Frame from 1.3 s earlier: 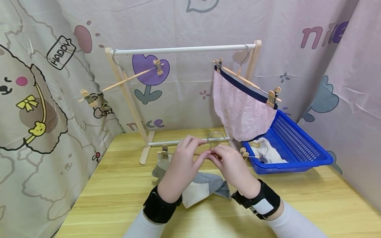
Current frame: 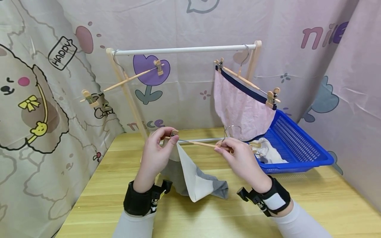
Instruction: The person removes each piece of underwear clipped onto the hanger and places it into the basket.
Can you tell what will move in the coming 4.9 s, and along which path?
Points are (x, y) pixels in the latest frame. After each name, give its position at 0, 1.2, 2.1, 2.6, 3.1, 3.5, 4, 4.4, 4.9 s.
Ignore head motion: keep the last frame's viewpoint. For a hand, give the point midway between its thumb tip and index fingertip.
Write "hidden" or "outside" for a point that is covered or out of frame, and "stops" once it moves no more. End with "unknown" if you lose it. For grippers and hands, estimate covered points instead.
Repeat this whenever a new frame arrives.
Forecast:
wooden clip hanger: (218, 147) (222, 145) (223, 144) (222, 145) (220, 144) (217, 142) (203, 132) (195, 127) (190, 124)
gray and white underwear: (192, 178) (194, 194) (194, 194) (194, 194) (194, 194) (194, 194) (194, 194) (174, 198) (172, 199)
left hand: (180, 136) (184, 138) (184, 137) (182, 139) (182, 139) (173, 135) (157, 130) (149, 128) (144, 128)
right hand: (219, 150) (224, 149) (225, 147) (225, 148) (224, 147) (224, 143) (186, 183) (173, 197) (174, 200)

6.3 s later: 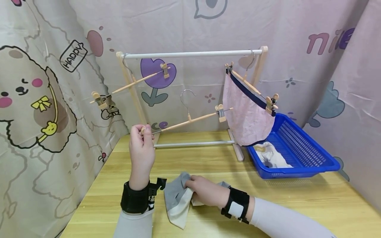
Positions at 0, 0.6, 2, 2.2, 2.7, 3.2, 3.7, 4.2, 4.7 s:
wooden clip hanger: (190, 121) (189, 119) (183, 115) (182, 114) (175, 113) (172, 112) stops
gray and white underwear: (182, 197) (193, 176) (248, 136) (257, 134) (291, 133) (319, 128) (326, 123) (302, 133) (294, 142)
left hand: (149, 128) (149, 128) (144, 127) (142, 127) (135, 126) (132, 127) stops
right hand: (190, 195) (203, 170) (265, 138) (275, 137) (314, 137) (345, 137) (348, 126) (323, 127) (312, 135)

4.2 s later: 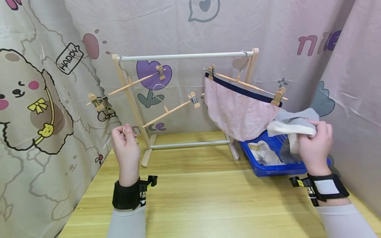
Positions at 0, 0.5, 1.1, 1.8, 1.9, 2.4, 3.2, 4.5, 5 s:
wooden clip hanger: (168, 112) (168, 112) (169, 113) (169, 112) (170, 112) (173, 106) (164, 81) (159, 82) (158, 83)
gray and white underwear: (293, 131) (286, 140) (274, 151) (268, 152) (267, 152) stops
left hand: (127, 127) (128, 127) (129, 127) (130, 127) (131, 127) (135, 122) (126, 93) (125, 89) (126, 94)
right hand: (313, 125) (303, 133) (288, 145) (274, 152) (274, 152) (275, 150) (271, 141) (269, 141) (266, 143)

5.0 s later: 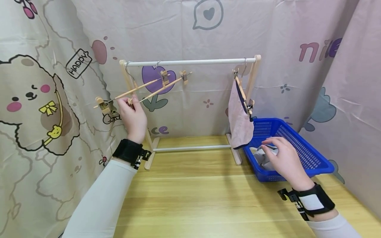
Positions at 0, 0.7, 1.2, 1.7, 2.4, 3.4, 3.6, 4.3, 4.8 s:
pink underwear with navy trim: (239, 118) (239, 118) (239, 118) (239, 118) (239, 118) (231, 92) (231, 91) (234, 90) (240, 108)
left hand: (132, 97) (130, 91) (181, 90) (228, 94) (265, 97) (258, 109) (253, 110) (245, 110) (233, 105)
right hand: (268, 147) (269, 146) (274, 146) (276, 146) (278, 147) (280, 147) stops

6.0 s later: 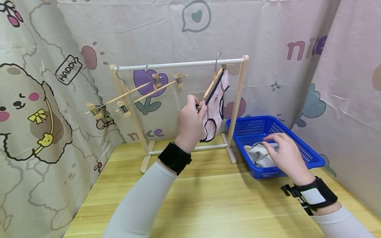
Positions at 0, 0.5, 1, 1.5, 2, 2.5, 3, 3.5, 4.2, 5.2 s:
pink underwear with navy trim: (214, 108) (214, 111) (210, 117) (207, 127) (204, 135) (205, 143) (204, 146) (205, 149) (209, 157) (209, 160)
wooden clip hanger: (213, 83) (213, 86) (208, 94) (206, 105) (203, 112) (203, 119) (204, 121) (206, 124) (208, 131) (199, 138)
left hand: (204, 103) (201, 109) (193, 118) (189, 128) (183, 138) (178, 141) (176, 142) (174, 142) (174, 144) (188, 140)
right hand: (270, 143) (268, 143) (267, 142) (265, 143) (257, 143) (250, 135) (243, 116) (240, 111) (241, 118) (236, 130)

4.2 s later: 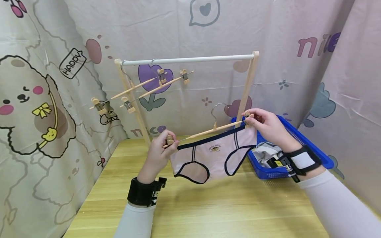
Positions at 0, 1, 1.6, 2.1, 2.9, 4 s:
pink underwear with navy trim: (214, 156) (214, 159) (211, 169) (211, 170) (210, 174) (202, 182)
wooden clip hanger: (215, 130) (206, 137) (201, 146) stops
left hand: (180, 142) (194, 138) (203, 147) (201, 148) (201, 149) (204, 150)
right hand: (249, 117) (243, 130) (235, 138) (233, 140) (233, 142) (237, 137)

